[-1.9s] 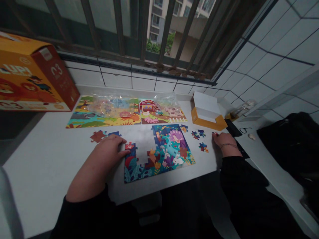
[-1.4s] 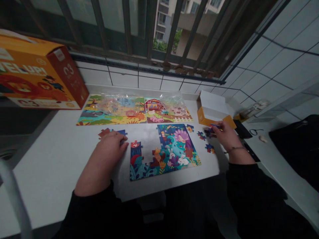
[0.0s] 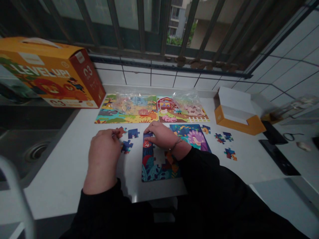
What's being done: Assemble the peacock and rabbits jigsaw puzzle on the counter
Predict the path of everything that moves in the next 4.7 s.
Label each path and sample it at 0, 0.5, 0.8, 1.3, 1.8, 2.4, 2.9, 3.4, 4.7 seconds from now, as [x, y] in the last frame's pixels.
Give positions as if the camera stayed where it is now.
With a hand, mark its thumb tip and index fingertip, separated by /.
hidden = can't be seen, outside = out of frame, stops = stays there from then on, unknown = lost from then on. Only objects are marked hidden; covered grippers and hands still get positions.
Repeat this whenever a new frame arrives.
dark blue corner puzzle piece: [133, 133] [133, 133] [133, 134] [135, 132] [147, 127] stops
blue puzzle piece with reddish tip: [127, 146] [127, 146] [127, 146] [127, 146] [127, 146] [127, 146] [127, 146] [127, 146] [137, 142]
left hand: [114, 136]/[118, 133] [128, 139]/[127, 136] [129, 140]/[128, 138] [131, 136]/[130, 136] [141, 140]/[142, 139] [144, 143]/[146, 141] [128, 136]/[130, 133] [121, 136]/[115, 135] [131, 144]/[127, 150]
right hand: [146, 139]/[144, 135] [141, 139]/[140, 132] [141, 139]/[138, 134] [141, 137]/[138, 132] [149, 125]/[146, 124] [148, 130]/[147, 127] [148, 130]/[146, 128] [159, 114]/[157, 119] [154, 117]/[153, 123]

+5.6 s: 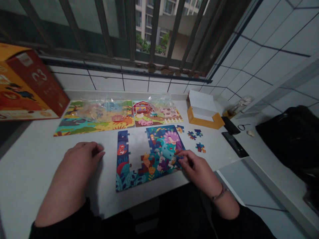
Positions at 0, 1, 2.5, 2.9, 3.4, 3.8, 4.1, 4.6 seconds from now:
blue puzzle piece with orange bird: [180, 129] [180, 128] [184, 154] [172, 149] hidden hidden hidden hidden
teal and red patterned puzzle piece: [192, 135] [192, 135] [192, 135] [192, 135] [192, 135] [193, 134] [193, 134] [144, 133]
left hand: [101, 152]/[99, 152] [119, 153]/[118, 145] [126, 152]/[117, 153] [126, 153]/[116, 153] [126, 153]/[117, 152] [126, 152]/[117, 152] [125, 152]/[117, 151] [130, 154]/[125, 144]
right hand: [180, 161]/[177, 158] [183, 132]/[181, 126] [182, 158]/[184, 152] [171, 163]/[170, 151] [189, 155]/[188, 146] [192, 138]/[195, 136] [191, 137]/[194, 134] [145, 138]/[145, 132]

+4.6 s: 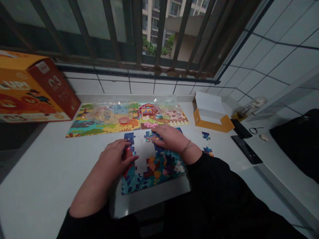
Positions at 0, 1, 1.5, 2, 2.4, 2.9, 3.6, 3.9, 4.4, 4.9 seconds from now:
teal and red patterned puzzle piece: [150, 136] hidden hidden hidden hidden hidden [163, 137] [156, 138] [185, 149] hidden
navy puzzle piece with teal marks: [206, 135] [206, 135] [206, 136] [186, 131] [136, 137] stops
left hand: [135, 156]/[130, 146] [132, 154]/[128, 149] [133, 154]/[129, 149] [136, 149]/[130, 146] [134, 150]/[132, 146] [135, 152]/[135, 142] [135, 152]/[133, 142] [135, 153]/[133, 143] [135, 152]/[133, 142] [114, 147]/[118, 145]
right hand: [150, 140]/[150, 134] [207, 139]/[204, 133] [203, 139]/[202, 134] [186, 138]/[185, 131] [139, 142]/[135, 137] [151, 126]/[146, 127] [166, 143]/[162, 137] [159, 145]/[154, 136] [182, 157]/[179, 149] [217, 150]/[214, 147]

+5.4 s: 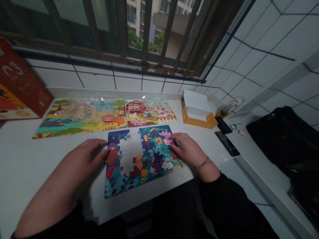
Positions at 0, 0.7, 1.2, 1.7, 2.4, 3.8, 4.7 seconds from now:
blue puzzle piece with orange bird: [159, 141] [137, 134] [132, 136] stops
left hand: [108, 149]/[108, 147] [119, 153]/[121, 144] [120, 154]/[121, 144] [120, 154]/[121, 144] [123, 153]/[122, 142] [130, 157]/[127, 143] [111, 148]/[113, 145]
right hand: [170, 145]/[169, 139] [142, 136]/[135, 134] [136, 138]/[132, 137] [135, 140]/[132, 135] [138, 137]/[136, 136] [139, 135]/[137, 134] [137, 137]/[130, 138]

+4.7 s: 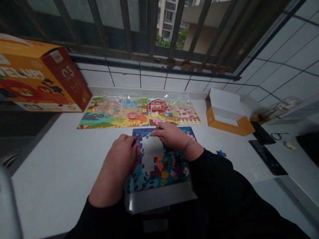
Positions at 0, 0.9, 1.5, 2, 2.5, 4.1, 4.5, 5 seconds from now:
red-brown puzzle piece: [138, 151] [136, 153] [135, 151] [120, 147] [126, 143] [120, 146] [124, 146] [144, 146]
teal and red patterned puzzle piece: hidden hidden [202, 158] [202, 162] [179, 149] [148, 143] [148, 143] hidden
left hand: [135, 143]/[136, 140] [137, 159]/[133, 152] [136, 155]/[130, 151] [122, 146]/[113, 151] [129, 143]/[130, 142] [120, 151]/[115, 150] [121, 147]/[117, 147] [140, 145]/[140, 144]
right hand: [159, 135]/[151, 136] [192, 123]/[186, 122] [200, 162]/[197, 155] [203, 163]/[203, 161] [182, 152]/[181, 148] [160, 132]/[158, 133] [163, 129]/[161, 129] [154, 140]/[152, 136]

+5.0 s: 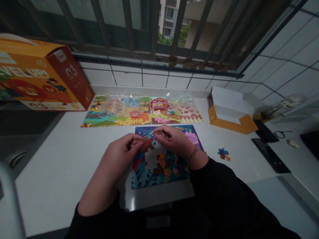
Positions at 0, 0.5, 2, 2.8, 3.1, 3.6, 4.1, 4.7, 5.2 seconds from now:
red-brown puzzle piece: [147, 144] [151, 143] [151, 143] [150, 157] [149, 158] [150, 160] [150, 162] [153, 161] [153, 161]
blue, red and orange puzzle piece: [224, 154] [224, 154] [224, 154] [224, 154] [224, 154] [224, 154] [224, 154] [207, 155] [189, 150]
left hand: [143, 143]/[143, 142] [149, 147]/[148, 145] [147, 143]/[148, 143] [144, 150]/[146, 154] [144, 151]/[145, 155] [144, 153]/[145, 155] [145, 156]/[145, 154] [145, 156]/[145, 152] [142, 155]/[144, 150]
right hand: [156, 138]/[154, 134] [155, 140]/[153, 135] [152, 149]/[160, 142] [153, 161]/[149, 154] [152, 160]/[149, 154] [154, 161]/[151, 156] [151, 163]/[150, 157] [207, 157]/[204, 150] [191, 157]/[187, 147]

